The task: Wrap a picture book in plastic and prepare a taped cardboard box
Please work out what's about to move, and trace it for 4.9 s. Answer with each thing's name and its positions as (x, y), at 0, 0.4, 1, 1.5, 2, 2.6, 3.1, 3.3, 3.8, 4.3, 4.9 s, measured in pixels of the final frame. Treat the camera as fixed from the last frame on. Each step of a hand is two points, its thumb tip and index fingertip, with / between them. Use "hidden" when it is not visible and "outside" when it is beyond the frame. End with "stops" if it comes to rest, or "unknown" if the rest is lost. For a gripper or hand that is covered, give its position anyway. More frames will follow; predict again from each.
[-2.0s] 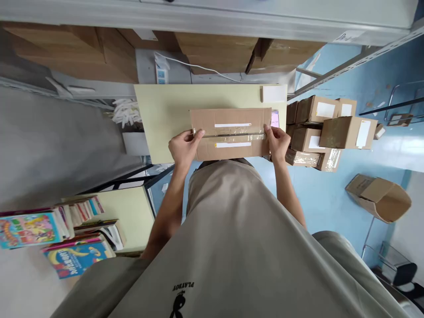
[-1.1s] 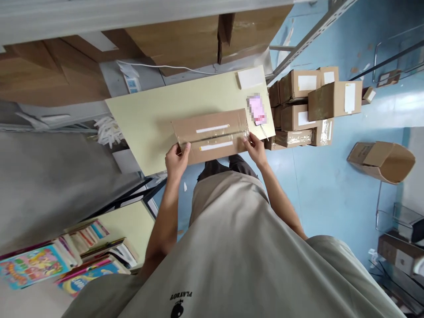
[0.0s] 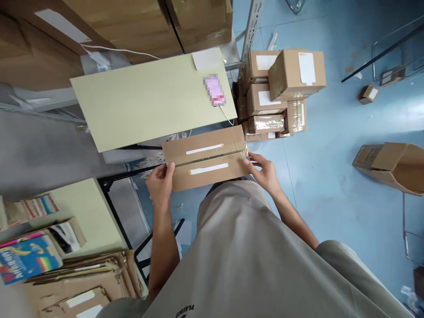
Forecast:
taped cardboard box with white labels: (206, 158) (237, 172) (306, 132) (317, 105) (318, 106) (363, 84) outside (341, 20) (332, 31) (321, 42) (333, 34)
left hand: (172, 164)/(170, 167) (206, 175)/(205, 178) (276, 133)/(269, 137) (294, 109)/(284, 114) (301, 110)/(286, 115) (326, 87)/(313, 98) (353, 17)/(333, 11) (308, 56)/(296, 57) (304, 67)/(292, 67) (288, 86)/(276, 78) (293, 83)/(280, 71)
right hand: (244, 160)/(241, 153) (272, 174)/(271, 166) (335, 133)/(328, 129) (340, 106)/(332, 106) (335, 107)/(329, 107) (388, 86)/(377, 91) (410, 38)/(412, 38) (353, 64)/(354, 65) (345, 72)/(344, 75) (335, 83)/(338, 78) (394, 58)/(376, 70)

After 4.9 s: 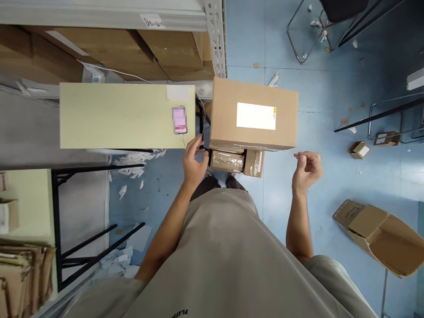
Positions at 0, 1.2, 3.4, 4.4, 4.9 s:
taped cardboard box with white labels: (254, 116) (256, 110) (250, 180) stops
left hand: (209, 149)/(203, 134) (226, 158)/(214, 129) (234, 217)/(231, 209) (61, 251)/(75, 232) outside
right hand: (302, 155)/(296, 156) (293, 154)/(295, 132) (260, 209)/(261, 214) (64, 235)/(90, 226) outside

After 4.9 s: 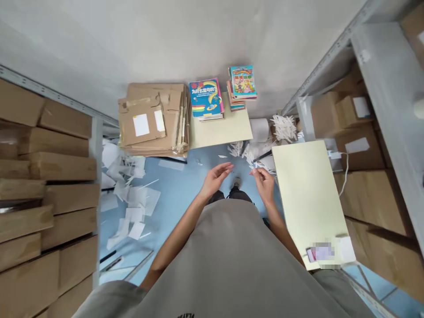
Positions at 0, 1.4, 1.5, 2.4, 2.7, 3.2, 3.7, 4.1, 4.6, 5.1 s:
small turquoise picture book: (243, 81) (243, 81) (242, 83) (235, 88) (238, 90) (272, 130) (318, 159) (341, 177) (355, 190) (353, 179)
left hand: (231, 171)/(232, 165) (221, 92)/(221, 91) (228, 91)/(227, 88) (233, 83)/(231, 91) (228, 88)/(230, 95) (260, 123)/(263, 127) (314, 150)/(306, 151) (343, 178)/(332, 172) (356, 184)/(346, 172) (360, 186)/(345, 180)
right hand: (253, 169)/(251, 175) (252, 80)/(256, 86) (251, 80)/(257, 85) (241, 93)/(245, 89) (245, 86)/(248, 93) (275, 136)/(273, 141) (329, 169)/(318, 169) (350, 191)/(341, 188) (377, 199)/(356, 195) (372, 197)/(362, 191)

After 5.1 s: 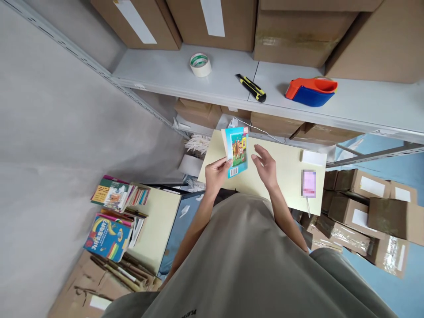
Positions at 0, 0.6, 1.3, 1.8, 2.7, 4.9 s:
small turquoise picture book: (236, 151) (239, 153) (238, 167) (229, 166) (180, 195) (224, 167)
left hand: (236, 160)/(234, 159) (226, 159)/(224, 156) (219, 167)/(215, 170) (210, 174)/(213, 165) (154, 214)/(178, 210) (218, 170)/(216, 170)
right hand: (250, 156)/(251, 146) (251, 154)/(244, 153) (254, 161)/(251, 163) (247, 163)/(242, 157) (190, 182)/(201, 186) (231, 166)/(233, 168)

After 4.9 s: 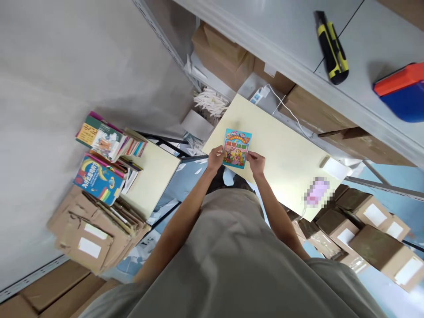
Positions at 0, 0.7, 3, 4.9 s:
small turquoise picture book: (236, 148) (235, 125) stops
translucent plastic wrapping sheet: hidden hidden (223, 125) (280, 148)
left hand: (229, 150)/(225, 147) (216, 140)/(214, 135) unknown
right hand: (245, 151)/(246, 153) (238, 131)/(240, 139) (229, 116)/(231, 118) unknown

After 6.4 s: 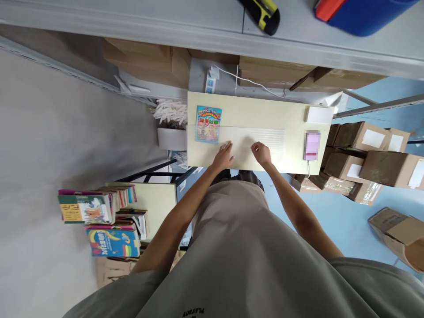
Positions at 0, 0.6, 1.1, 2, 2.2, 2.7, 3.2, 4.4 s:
small turquoise picture book: (208, 125) (209, 125) (210, 111) (258, 147) (256, 144) (254, 143) stops
translucent plastic wrapping sheet: (237, 146) (236, 146) (236, 145) (236, 146) (236, 146) (236, 146) (234, 145) (226, 139)
left hand: (233, 156)/(233, 143) (205, 123)/(196, 118) (202, 108)/(199, 108) (253, 141)/(248, 144) (250, 139)/(246, 142) (249, 137)/(246, 139) (244, 134)/(239, 137) (263, 154)/(256, 147)
right hand: (252, 148)/(251, 148) (218, 144)/(221, 152) (218, 145)/(221, 153) (263, 147)/(263, 152) (265, 148)/(263, 149) (280, 151)/(279, 153) (262, 153)/(261, 155) (259, 138)/(262, 144)

